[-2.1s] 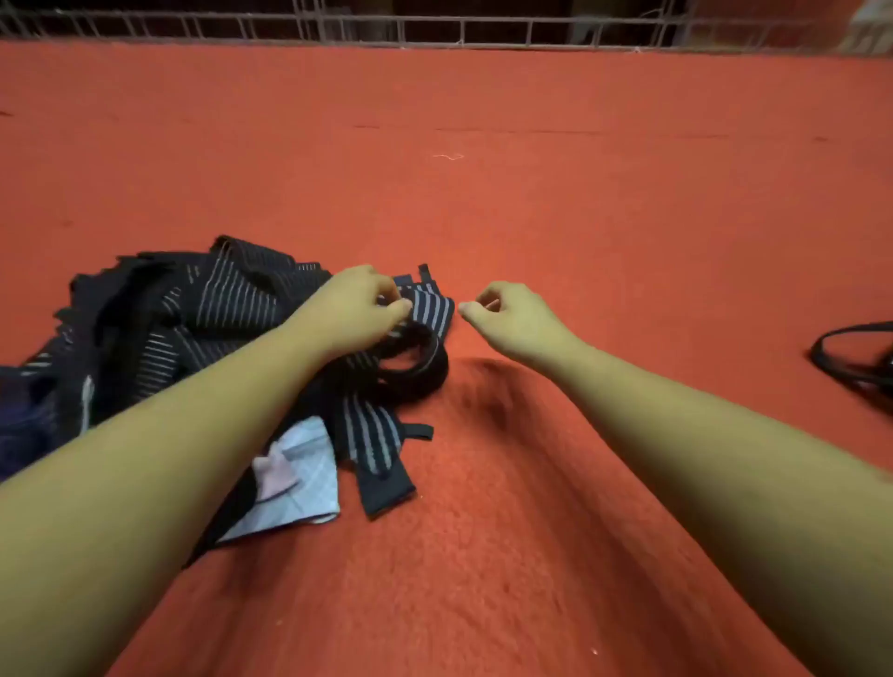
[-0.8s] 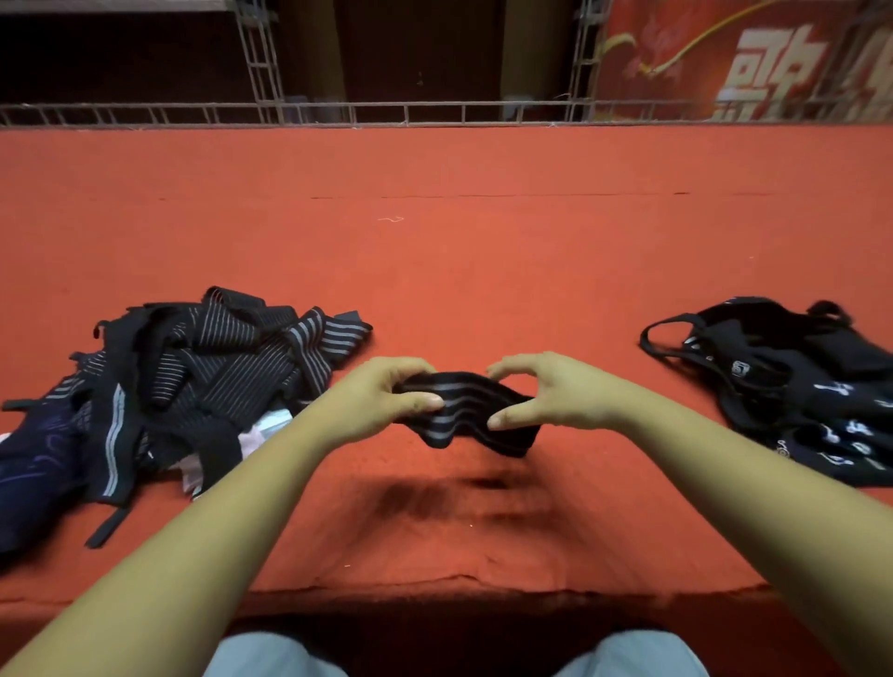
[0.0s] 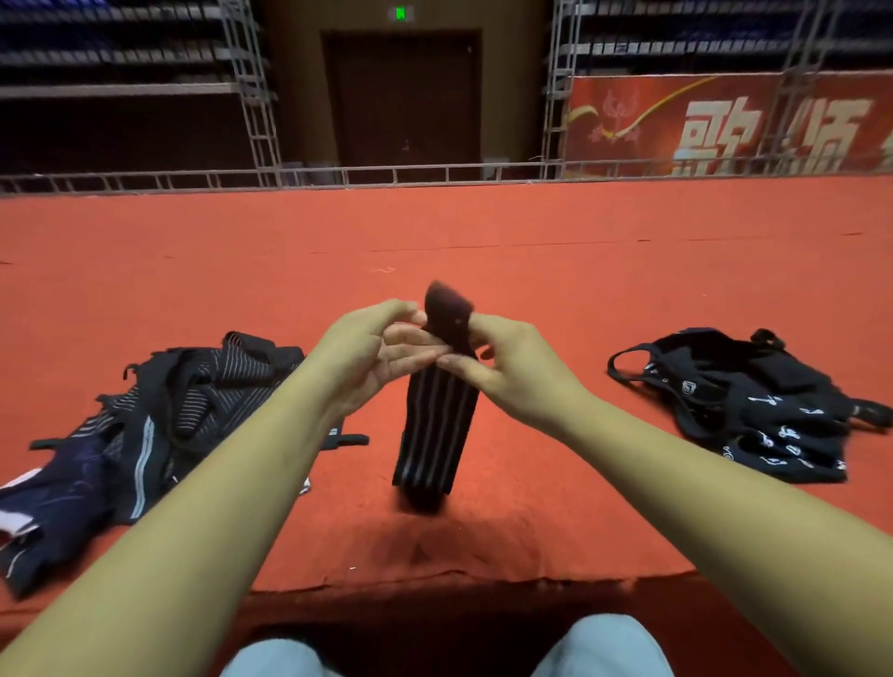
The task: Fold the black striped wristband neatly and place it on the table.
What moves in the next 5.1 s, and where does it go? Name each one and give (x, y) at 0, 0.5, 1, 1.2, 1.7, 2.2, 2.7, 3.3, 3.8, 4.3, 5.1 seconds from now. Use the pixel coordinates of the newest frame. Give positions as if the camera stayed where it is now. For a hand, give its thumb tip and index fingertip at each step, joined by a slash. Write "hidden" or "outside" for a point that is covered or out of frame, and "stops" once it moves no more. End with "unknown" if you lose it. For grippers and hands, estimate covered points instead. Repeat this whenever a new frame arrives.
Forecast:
black wristband with grey stripes: (438, 408) (462, 349) (477, 388) (468, 413) (471, 457) (474, 465) (476, 481) (477, 484) (479, 485) (476, 486) (468, 506)
left hand: (417, 306)/(427, 319) (469, 403)/(479, 385) (467, 435)/(460, 419) (476, 470)/(450, 415) (485, 488)/(485, 444) (485, 476)/(479, 435) (466, 461)/(457, 446) (468, 465)/(468, 448) (472, 470)/(473, 444) (465, 465)/(468, 449) (453, 463)/(451, 435)
right hand: (444, 360)/(441, 334) (471, 263)/(473, 274) (484, 280)/(491, 284) (471, 320)/(472, 324) (465, 355)/(461, 351) (465, 356)/(463, 353) (477, 424)/(469, 418) (495, 436)/(476, 441) (463, 400)/(468, 396) (486, 407)/(473, 399) (467, 496)/(463, 490)

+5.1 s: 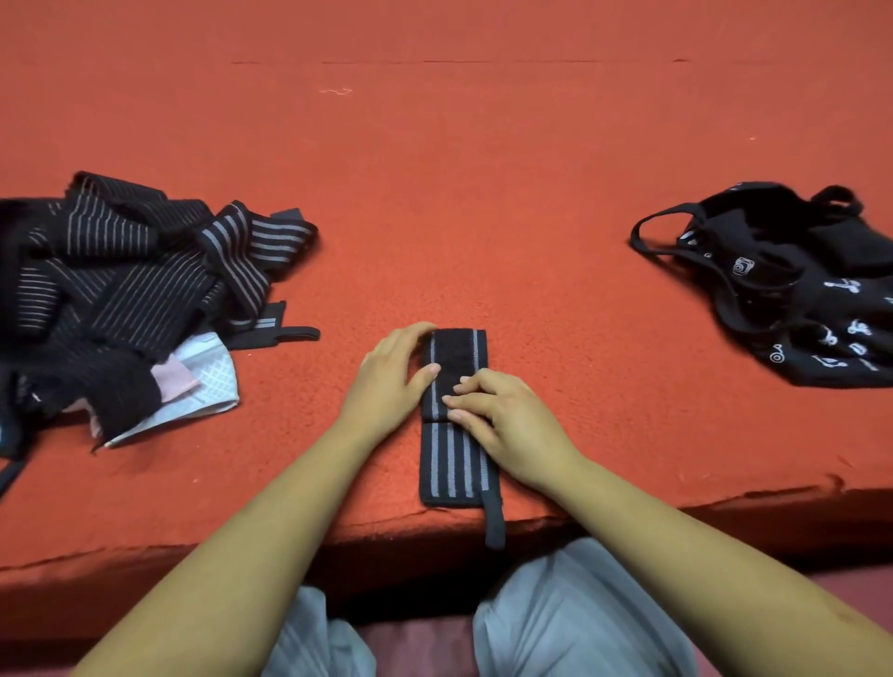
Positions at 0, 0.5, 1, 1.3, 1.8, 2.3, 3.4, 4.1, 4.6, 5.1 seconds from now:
black wristband with grey stripes: (452, 419) (455, 418) (459, 416) (458, 416) (453, 409) (454, 431) (510, 267) (515, 245) stops
left hand: (433, 367)/(431, 330) (448, 411)/(424, 351) (448, 429)/(462, 389) (446, 429)/(460, 401) (418, 421)/(441, 390) (448, 393)/(441, 398) (502, 280)/(508, 287) (501, 254)/(492, 244) (278, 300)/(286, 299) (232, 352)/(212, 312)
right hand: (452, 414)/(446, 402) (459, 416)/(454, 407) (463, 344)/(470, 301) (457, 355)/(461, 343) (478, 396)/(454, 367) (450, 493)/(441, 447) (525, 271)/(544, 272) (534, 251)/(529, 250) (368, 294)/(378, 274) (284, 321)/(292, 334)

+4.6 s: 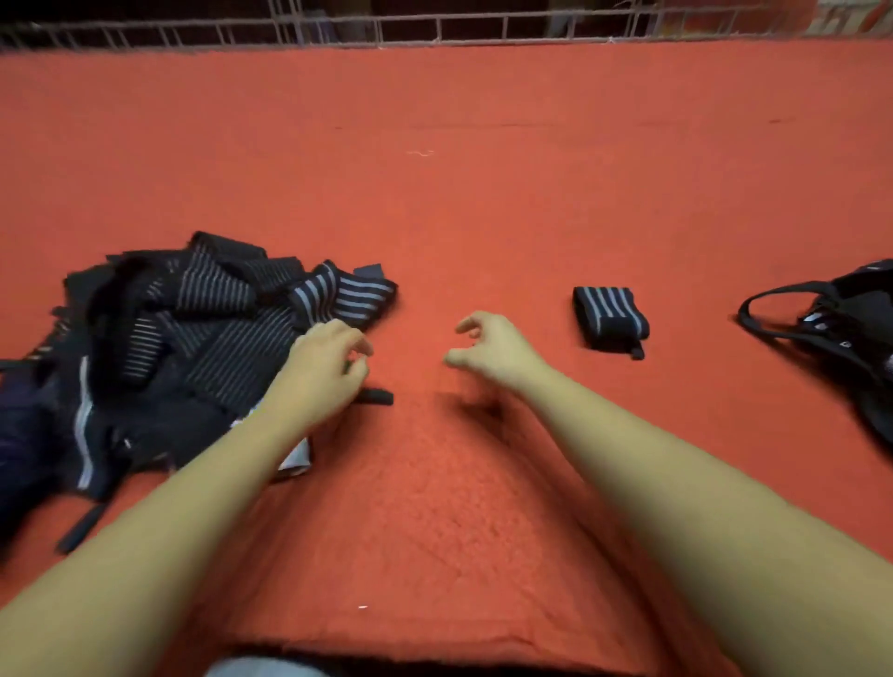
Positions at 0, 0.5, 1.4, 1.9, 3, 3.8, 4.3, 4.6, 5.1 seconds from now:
black wristband with double center stripe: (366, 396) (320, 386) (327, 417) (399, 428) (515, 452) (481, 464) (533, 532) (514, 519) (530, 531)
left hand: (358, 364)/(365, 361) (307, 412)/(293, 368) (315, 426)/(312, 373) (337, 429)/(341, 419) (388, 420)/(387, 423) (328, 427)/(337, 423) (308, 464)/(333, 442) (286, 457)/(313, 438) (282, 439)/(291, 436)
right hand: (447, 363)/(457, 340) (361, 384)/(367, 399) (441, 409)/(442, 444) (447, 455)/(476, 379) (599, 448)/(620, 472) (448, 433)/(470, 459) (467, 506)/(470, 496) (319, 478)/(338, 443) (363, 494)/(390, 499)

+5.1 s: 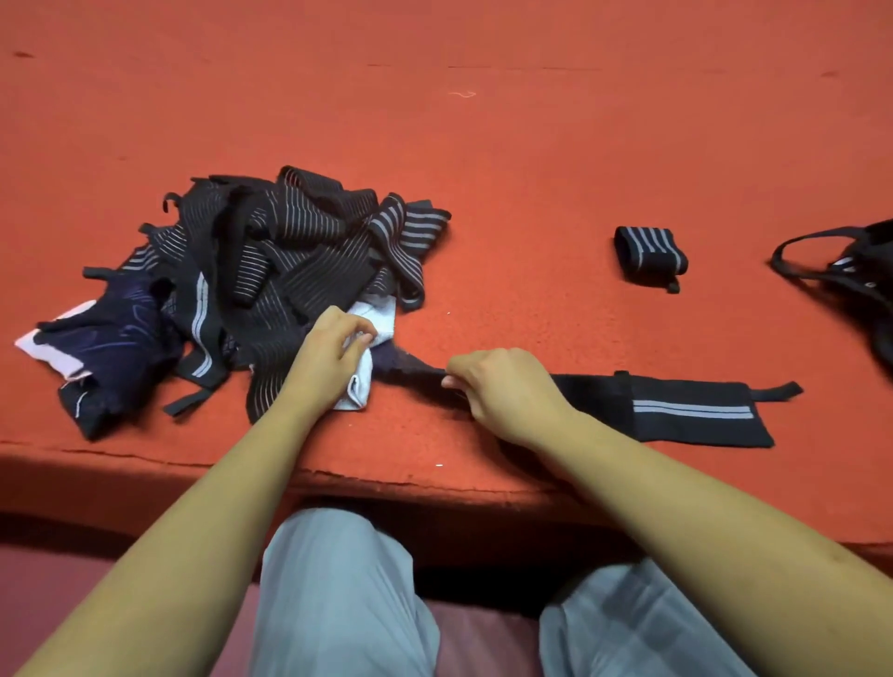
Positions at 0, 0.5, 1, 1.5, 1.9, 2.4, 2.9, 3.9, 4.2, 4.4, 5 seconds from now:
black wristband with double center stripe: (586, 405) (645, 407) (641, 418) (616, 421) (594, 413) (596, 413) (600, 412) (646, 447) (677, 446) (633, 417) (622, 303)
navy and purple patterned sleeve: (386, 357) (434, 358) (445, 349) (444, 340) (441, 337) (442, 342) (439, 344) (436, 360) (462, 365) (479, 365) (479, 365)
left hand: (362, 339)/(370, 337) (373, 344)/(398, 329) (463, 399)/(469, 384) (473, 375)/(445, 378) (446, 367)/(438, 386) (459, 371)/(441, 389) (434, 365)/(427, 381) (390, 346)/(387, 362) (435, 345)/(432, 346) (541, 333)/(545, 359) (625, 325)/(665, 320)
right hand: (443, 377)/(464, 384) (537, 392)/(551, 397) (483, 416)/(495, 391) (477, 391)/(475, 385) (461, 373)/(465, 398) (468, 377)/(458, 386) (476, 374)/(473, 391) (566, 401)/(577, 425) (633, 372)/(638, 400) (599, 333)/(604, 359) (657, 152)/(666, 157)

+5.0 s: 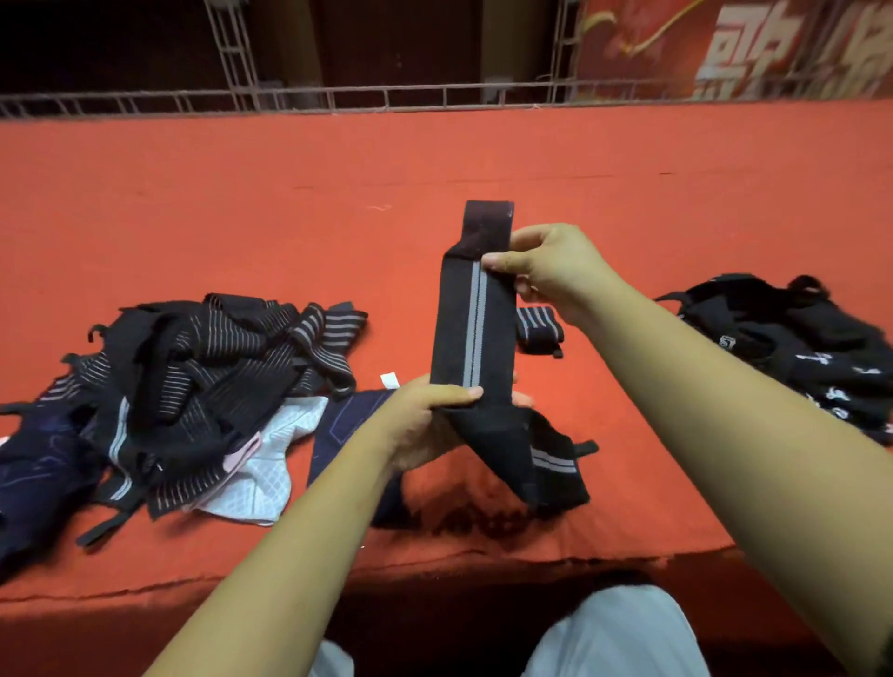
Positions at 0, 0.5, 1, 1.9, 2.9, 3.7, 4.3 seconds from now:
black wristband with double center stripe: (481, 377) (464, 310) (460, 364) (454, 416) (459, 423) (461, 406) (479, 414)
left hand: (481, 394)/(511, 386) (464, 392)/(474, 373) (424, 320)/(503, 364) (463, 374)/(486, 358) (428, 337)/(461, 354) (462, 358)/(460, 330) (457, 375)/(504, 402)
right hand: (485, 266)/(496, 267) (522, 193)/(519, 183) (505, 217)/(499, 191) (485, 317)/(475, 291) (472, 380)/(453, 363) (466, 354)/(470, 336) (493, 339)/(505, 314)

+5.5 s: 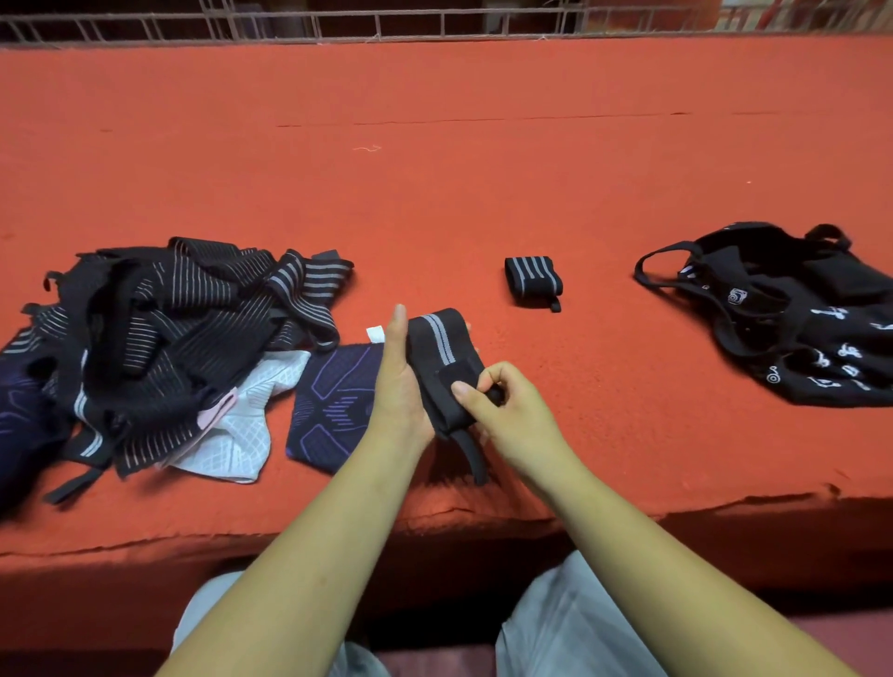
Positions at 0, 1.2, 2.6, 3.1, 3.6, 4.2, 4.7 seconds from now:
black wristband with double center stripe: (446, 373) (476, 292) (471, 285) stops
black wristband with grey stripes: (308, 286) (308, 286) (301, 278) (321, 278) (421, 271) (395, 397) (413, 392)
left hand: (417, 305)/(466, 334) (462, 303)/(467, 285) (258, 328)/(250, 300) (258, 333)/(246, 301) (270, 334)/(257, 310) (371, 325)/(376, 322) (395, 372)/(406, 354)
right hand: (456, 385)/(480, 395) (493, 314)/(496, 310) (276, 297)/(295, 298) (323, 278)/(323, 291) (431, 241)/(432, 258) (403, 398)/(423, 395) (411, 318)/(412, 328)

